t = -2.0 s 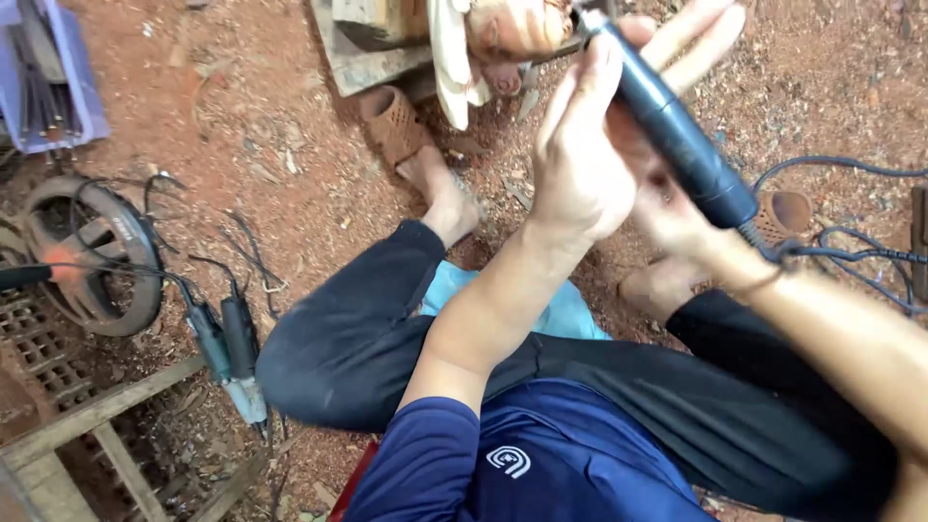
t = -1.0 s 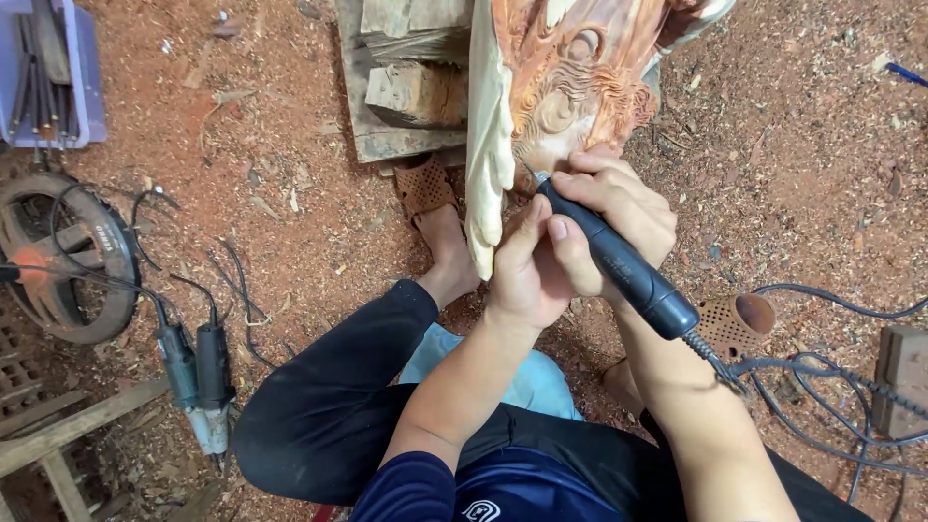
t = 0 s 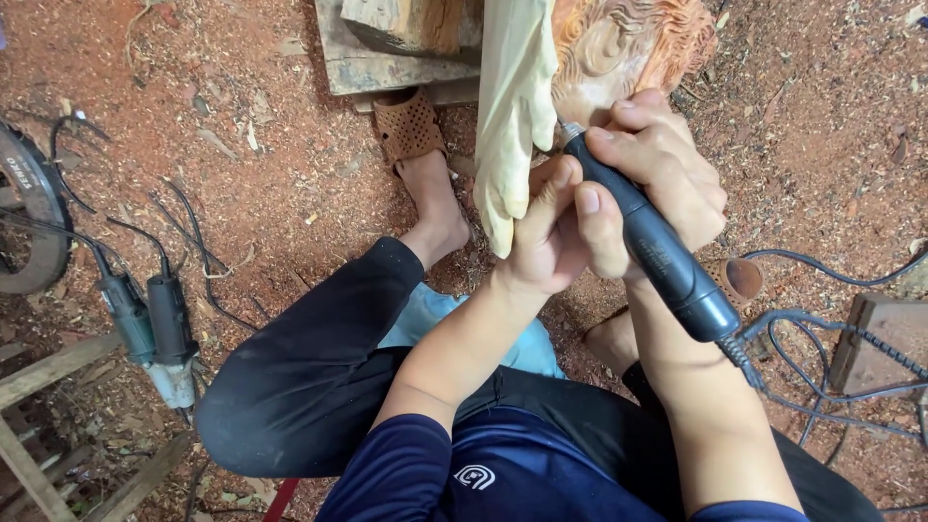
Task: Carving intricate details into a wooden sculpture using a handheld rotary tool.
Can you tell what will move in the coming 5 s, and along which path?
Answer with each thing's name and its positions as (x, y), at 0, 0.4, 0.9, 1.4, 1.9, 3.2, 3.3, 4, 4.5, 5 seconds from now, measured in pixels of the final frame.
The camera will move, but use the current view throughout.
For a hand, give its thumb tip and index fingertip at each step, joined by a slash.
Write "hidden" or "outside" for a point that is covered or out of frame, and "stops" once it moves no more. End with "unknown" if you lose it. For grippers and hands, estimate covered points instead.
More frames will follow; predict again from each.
black handheld rotary carving tool: (648, 239) (706, 194) (704, 190) (698, 188) (702, 194) (695, 220) (711, 221) (705, 213) (701, 213) (688, 214)
left hand: (568, 161)/(605, 124) (589, 150)/(619, 164) (584, 144)/(614, 122) (580, 138)/(609, 163) (585, 142)/(592, 177) (582, 164)/(600, 192) (585, 169)/(605, 176) (574, 158)/(632, 128) (574, 152)/(626, 138) (569, 151)/(608, 189)
right hand: (590, 195)/(594, 146) (614, 159)/(611, 118) (608, 150)/(606, 112) (605, 138)/(607, 104) (610, 138)/(610, 110) (603, 172)/(606, 138) (603, 168)/(616, 135) (580, 160)/(591, 124) (599, 158)/(598, 115) (596, 166)/(595, 120)

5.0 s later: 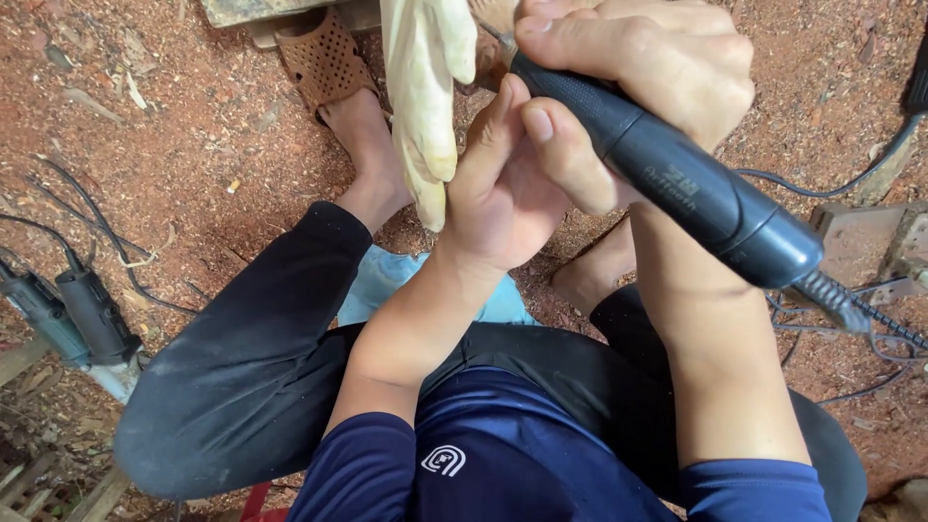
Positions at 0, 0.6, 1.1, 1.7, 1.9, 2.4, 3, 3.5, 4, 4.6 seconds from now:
black handheld rotary carving tool: (657, 162) (627, 179) (628, 178) (631, 171) (629, 170) (653, 152) (643, 188) (579, 182) (564, 188) (574, 184)
left hand: (506, 88)/(558, 135) (500, 94)/(559, 43) (501, 99)/(537, 86) (497, 91)/(554, 60) (499, 92)/(535, 81) (515, 78)/(544, 114) (520, 110)/(585, 71) (484, 100)/(520, 78) (476, 106)/(515, 83) (479, 94)/(528, 71)
right hand: (537, 110)/(532, 44) (508, 108)/(499, 56) (502, 101)/(501, 49) (504, 99)/(502, 49) (507, 99)/(505, 44) (530, 95)/(531, 29) (570, 195)/(548, 68) (517, 160)/(503, 68) (503, 162)/(495, 79) (498, 152)/(493, 80)

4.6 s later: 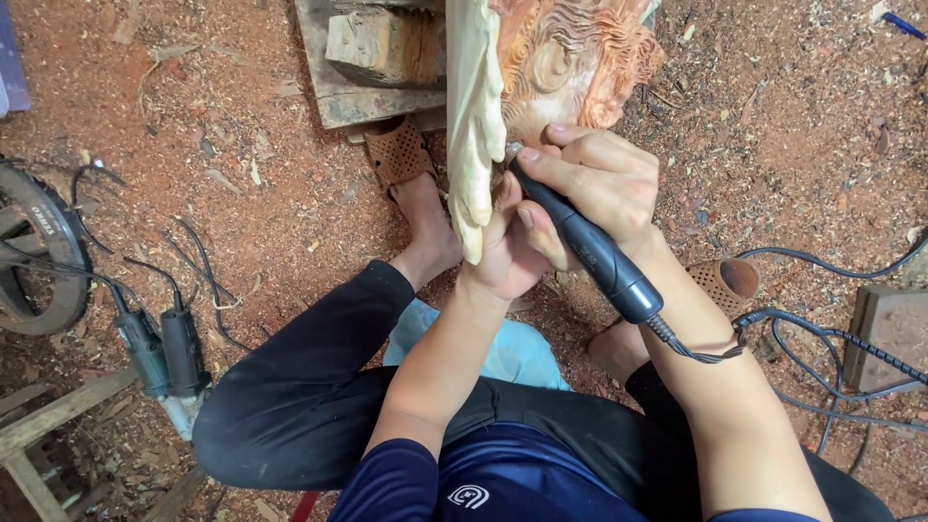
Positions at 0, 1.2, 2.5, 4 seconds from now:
black handheld rotary carving tool: (583, 235) (606, 219) (645, 194) (581, 268)
left hand: (512, 171)/(550, 155) (522, 168)/(548, 172) (536, 166)/(573, 152) (472, 169)/(481, 173)
right hand: (518, 205)/(516, 158) (527, 197)/(520, 148) (567, 187)/(542, 146) (545, 294)/(549, 195)

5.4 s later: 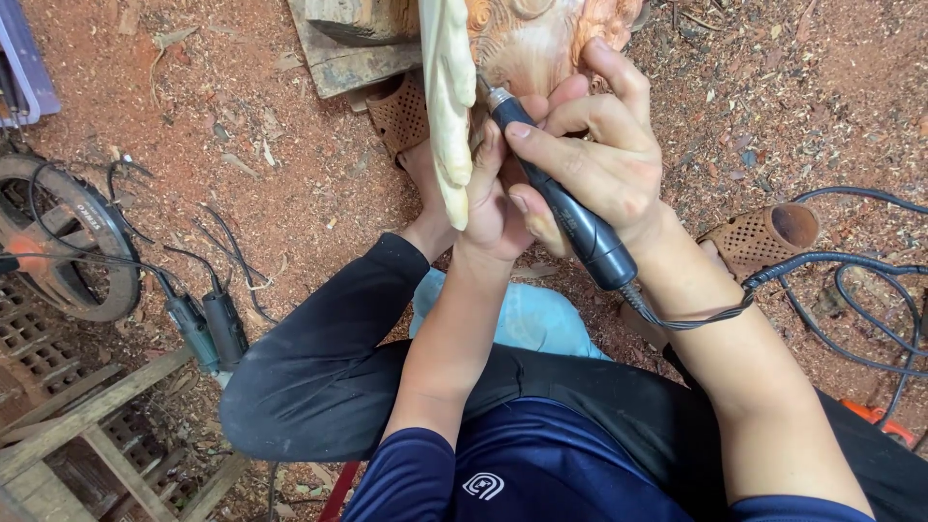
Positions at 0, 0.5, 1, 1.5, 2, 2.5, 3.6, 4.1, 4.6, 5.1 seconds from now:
black handheld rotary carving tool: (563, 191) (573, 193) (596, 176) (595, 185) (549, 201) (546, 201) (550, 201) (557, 200) (601, 181) (602, 160)
left hand: (489, 124)/(517, 108) (504, 125)/(556, 99) (508, 121)/(550, 88) (511, 125)/(561, 95) (496, 127)/(552, 108) (499, 128)/(551, 111) (505, 128)/(553, 114) (510, 129)/(555, 113) (524, 129)/(589, 93) (521, 97)/(570, 61)
right hand: (526, 190)/(512, 130) (535, 192)/(521, 129) (542, 180)/(522, 122) (547, 189)/(528, 128) (512, 204)/(514, 142) (507, 202)/(512, 144) (509, 198)/(511, 142) (516, 202)/(517, 140) (560, 192)/(548, 125) (543, 159)/(537, 94)

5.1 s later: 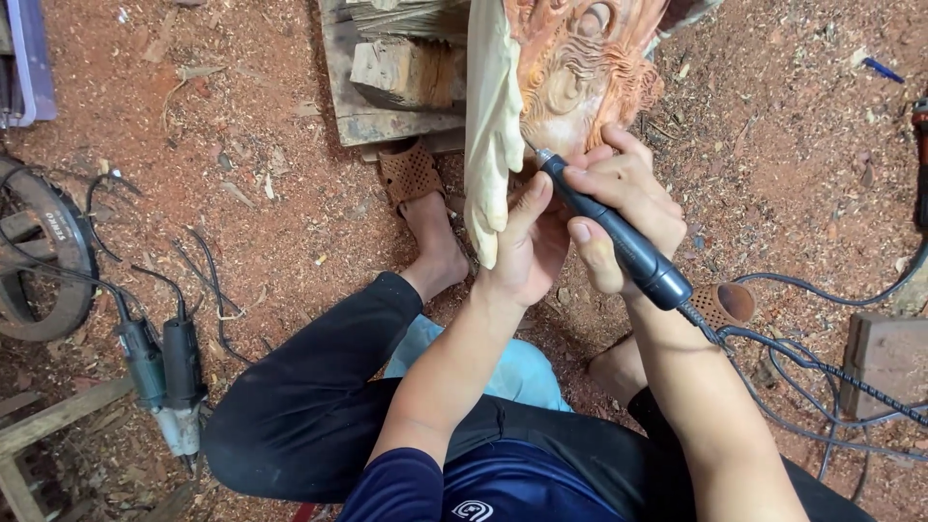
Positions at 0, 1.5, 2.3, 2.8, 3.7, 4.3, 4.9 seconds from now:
black handheld rotary carving tool: (612, 229) (614, 225) (609, 224) (651, 270) (663, 188) (641, 197) (641, 205)
left hand: (548, 173)/(587, 152) (552, 165)/(582, 149) (552, 163)/(577, 163) (582, 209)/(634, 180) (570, 166)/(600, 130) (553, 165)/(592, 134) (558, 164)/(601, 135)
right hand: (570, 223)/(567, 173) (577, 215)/(571, 169) (571, 216)/(570, 170) (614, 279)/(604, 216) (625, 197)/(597, 148) (593, 198)/(574, 155) (590, 200)/(575, 157)

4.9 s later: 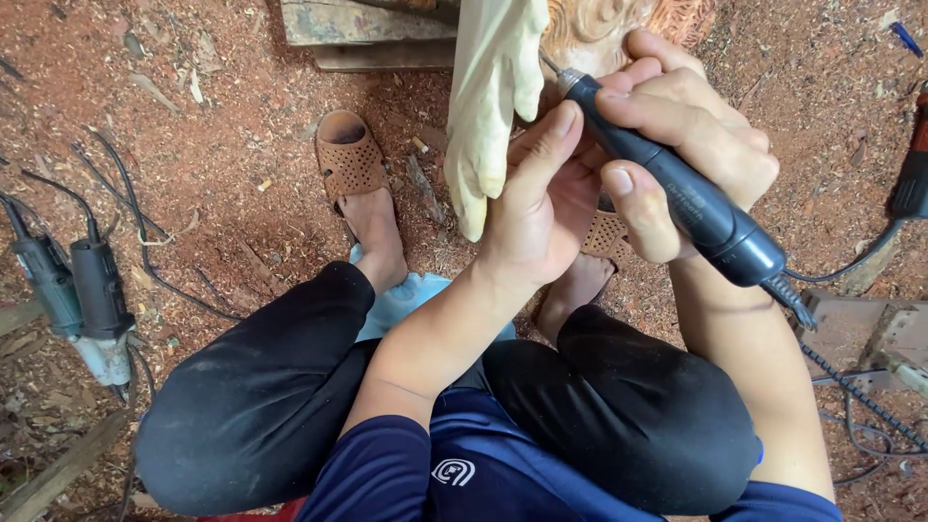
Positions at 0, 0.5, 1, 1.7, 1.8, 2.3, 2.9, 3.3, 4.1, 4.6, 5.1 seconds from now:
black handheld rotary carving tool: (670, 180) (665, 185) (662, 197) (691, 167) (686, 175) (656, 202) (650, 200) (641, 210) (616, 215) (648, 228) (658, 188)
left hand: (572, 111)/(628, 77) (576, 114)/(634, 82) (578, 119)/(635, 91) (584, 113)/(607, 95) (583, 116)/(612, 94) (580, 127)/(631, 102) (573, 129)/(622, 103) (568, 140)/(616, 119) (552, 139)/(606, 120) (574, 158)/(630, 134) (583, 113)/(612, 101)
right hand: (616, 169)/(603, 105) (611, 180)/(603, 114) (611, 188)/(606, 120) (639, 159)/(623, 91) (633, 168)/(620, 103) (607, 195)/(605, 128) (600, 195)/(598, 127) (597, 208)/(592, 141) (571, 210)/(576, 144) (608, 230)/(603, 160) (611, 182)/(611, 110)

